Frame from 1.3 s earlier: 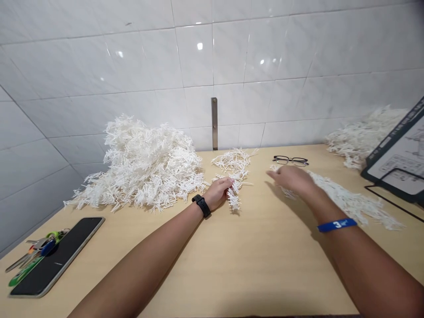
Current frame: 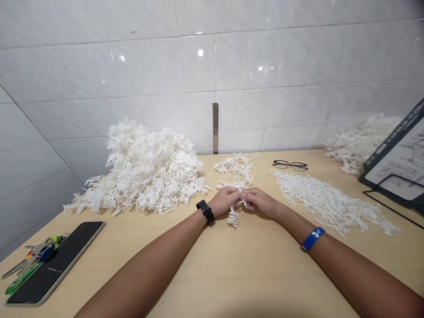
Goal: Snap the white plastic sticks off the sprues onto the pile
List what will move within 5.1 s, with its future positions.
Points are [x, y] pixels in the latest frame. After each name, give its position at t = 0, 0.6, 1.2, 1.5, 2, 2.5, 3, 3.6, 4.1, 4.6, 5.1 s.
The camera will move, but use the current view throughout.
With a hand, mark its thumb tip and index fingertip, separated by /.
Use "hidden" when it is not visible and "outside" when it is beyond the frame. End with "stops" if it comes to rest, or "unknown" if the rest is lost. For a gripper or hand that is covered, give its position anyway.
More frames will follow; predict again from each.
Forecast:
white plastic branched sprue: [234, 213] [241, 222] [245, 213] [243, 213] [245, 215] [247, 214] [246, 217] [253, 219] [253, 219] [258, 221] [257, 211]
left hand: [243, 195]/[234, 201] [246, 200]/[243, 202] [247, 196]/[241, 201] [243, 195]/[238, 201] [238, 201]/[240, 204] [242, 196]/[242, 201] [242, 198]/[243, 202] [245, 199]/[243, 207] [243, 202]/[241, 209] [248, 205]/[244, 211] [242, 196]/[245, 198]
right hand: [240, 196]/[250, 205] [246, 201]/[249, 209] [243, 195]/[247, 205] [242, 196]/[249, 207] [245, 203]/[249, 208] [263, 181]/[277, 190] [244, 201]/[250, 208] [246, 196]/[251, 203] [252, 186]/[258, 193] [268, 178]/[266, 182] [247, 198]/[255, 205]

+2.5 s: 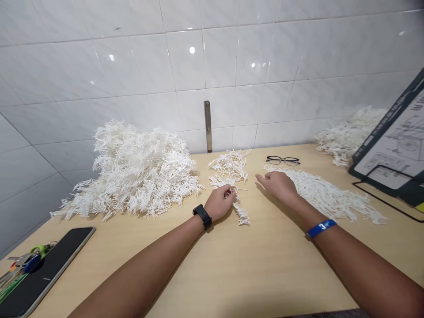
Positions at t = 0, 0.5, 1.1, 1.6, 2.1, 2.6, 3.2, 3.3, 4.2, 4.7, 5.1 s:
white plastic branched sprue: [240, 211] [240, 214] [247, 216] [246, 216] [251, 218] [250, 208] [250, 200] [252, 200] [258, 212] stops
left hand: [234, 194]/[235, 199] [235, 196]/[236, 200] [238, 196]/[236, 205] [236, 199]/[234, 207] [241, 203]/[238, 209] [235, 194]/[238, 195] [231, 192]/[231, 191] [230, 191]/[230, 194] [234, 192]/[233, 202] [235, 192]/[234, 199] [235, 192]/[231, 203]
right hand: [256, 178]/[269, 186] [237, 199]/[244, 205] [239, 193]/[244, 201] [245, 184]/[250, 190] [260, 175]/[259, 179] [239, 195]/[248, 202] [243, 186]/[249, 194] [244, 185]/[245, 190] [236, 197]/[240, 199] [236, 197]/[241, 201] [236, 198]/[243, 203]

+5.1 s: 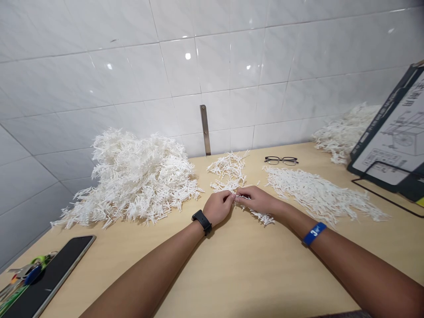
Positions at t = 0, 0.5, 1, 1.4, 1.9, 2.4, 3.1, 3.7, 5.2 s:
white plastic branched sprue: [258, 215] [256, 214] [255, 214] [254, 214] [254, 215] [258, 216] [253, 213] [255, 216] [245, 219]
left hand: [234, 195]/[230, 206] [233, 195]/[230, 206] [233, 194]/[233, 201] [233, 194]/[233, 199] [234, 196]/[235, 201] [235, 199]/[235, 205] [237, 197]/[239, 193] [236, 196]/[229, 206] [237, 194]/[234, 207]

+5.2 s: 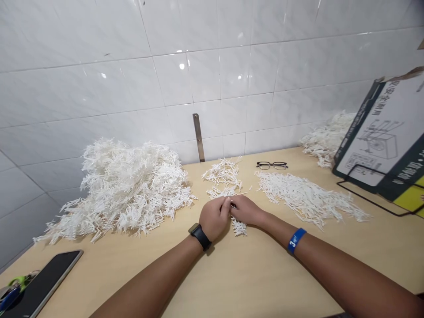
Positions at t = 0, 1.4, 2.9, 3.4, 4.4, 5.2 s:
left hand: [230, 201]/[227, 214] [228, 205]/[231, 207] [231, 201]/[228, 212] [228, 200]/[225, 212] [229, 199]/[224, 211] [229, 200]/[230, 208]
right hand: [228, 207]/[228, 211] [251, 179]/[261, 188] [229, 203]/[233, 209] [228, 205]/[232, 210] [230, 206]/[231, 213] [233, 195]/[237, 202]

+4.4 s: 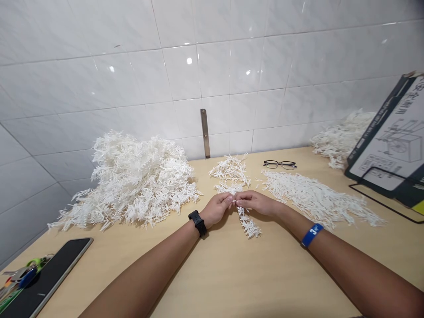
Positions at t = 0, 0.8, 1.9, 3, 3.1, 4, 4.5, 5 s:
white plastic branched sprue: [246, 222] [249, 219] [231, 211] [240, 214] [241, 213] [230, 211] [236, 208] [228, 198]
left hand: [236, 196]/[229, 207] [234, 197]/[236, 205] [218, 198]/[225, 193] [230, 199]/[233, 199] [231, 198]/[232, 199] [228, 194]/[227, 195] [235, 198]/[231, 194] [228, 193]/[227, 199]
right hand: [237, 203]/[237, 210] [239, 193]/[243, 199] [259, 177]/[257, 170] [242, 187]/[240, 193] [237, 194]/[236, 198] [230, 201]/[238, 206] [236, 196]/[242, 203] [234, 197]/[237, 204]

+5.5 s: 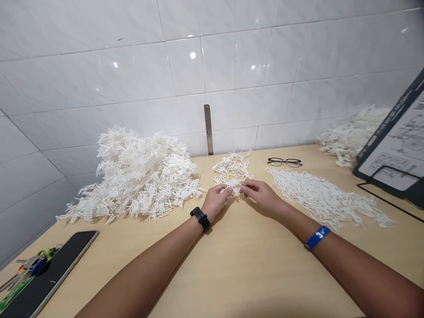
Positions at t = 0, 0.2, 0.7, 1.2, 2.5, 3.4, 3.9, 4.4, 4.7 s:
white plastic branched sprue: [234, 191] [234, 191] [233, 192] [233, 198] [234, 202] [234, 205] [228, 201] [229, 199] [231, 206]
left hand: [234, 188]/[232, 194] [236, 189]/[234, 195] [235, 191]/[232, 196] [236, 195]/[235, 199] [239, 196]/[234, 201] [244, 202]/[236, 207] [236, 192]/[231, 197] [233, 193]/[230, 196] [237, 198]/[235, 201]
right hand: [240, 188]/[242, 195] [242, 188]/[243, 194] [239, 188]/[246, 203] [234, 197]/[242, 207] [237, 200]/[241, 207] [236, 205]/[238, 212] [245, 187]/[255, 195] [252, 181]/[255, 185] [232, 200]/[242, 206]

